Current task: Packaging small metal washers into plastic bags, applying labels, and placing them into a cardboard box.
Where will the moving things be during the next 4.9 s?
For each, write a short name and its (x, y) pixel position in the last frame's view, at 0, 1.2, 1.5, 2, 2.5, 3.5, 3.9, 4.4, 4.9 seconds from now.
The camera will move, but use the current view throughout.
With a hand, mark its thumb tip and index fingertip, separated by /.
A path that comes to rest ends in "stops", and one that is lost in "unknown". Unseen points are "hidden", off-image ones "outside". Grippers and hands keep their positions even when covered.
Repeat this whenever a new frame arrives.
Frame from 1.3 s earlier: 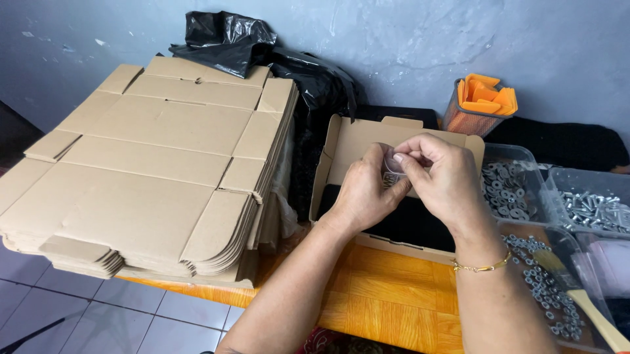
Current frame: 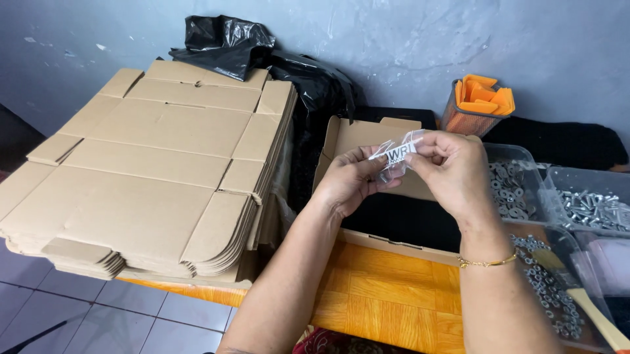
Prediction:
small clear plastic bag with NAWRI label: (398, 157) (398, 178) (399, 176) (395, 167) (395, 165) (393, 165) (393, 164) (394, 167) (394, 174)
left hand: (388, 157)/(389, 153) (404, 169)/(401, 169) (411, 180)/(406, 177) (408, 165)/(402, 158) (388, 146)/(389, 147) (381, 144)/(379, 147) (384, 144)/(382, 145) (389, 145)/(386, 144) (388, 152)/(386, 151)
right hand: (407, 154)/(408, 145) (398, 164)/(396, 154) (402, 151)/(405, 138) (409, 141)/(411, 149) (404, 145)/(407, 149) (404, 143)/(409, 151) (405, 146)/(407, 152) (402, 151)/(405, 148) (393, 156)/(395, 154)

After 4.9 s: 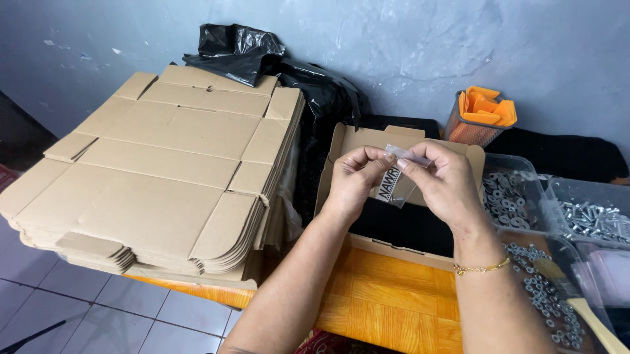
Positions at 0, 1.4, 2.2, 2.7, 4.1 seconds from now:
small clear plastic bag with NAWRI label: (398, 178) (393, 174) (409, 164) (399, 194) (394, 213)
left hand: (392, 157)/(390, 156) (387, 153)/(382, 157) (397, 167)/(390, 155) (383, 195)/(383, 172) (379, 223)/(379, 216)
right hand: (397, 161)/(399, 159) (395, 161)/(400, 161) (419, 152)/(423, 152) (415, 187)/(410, 169) (411, 215)/(402, 210)

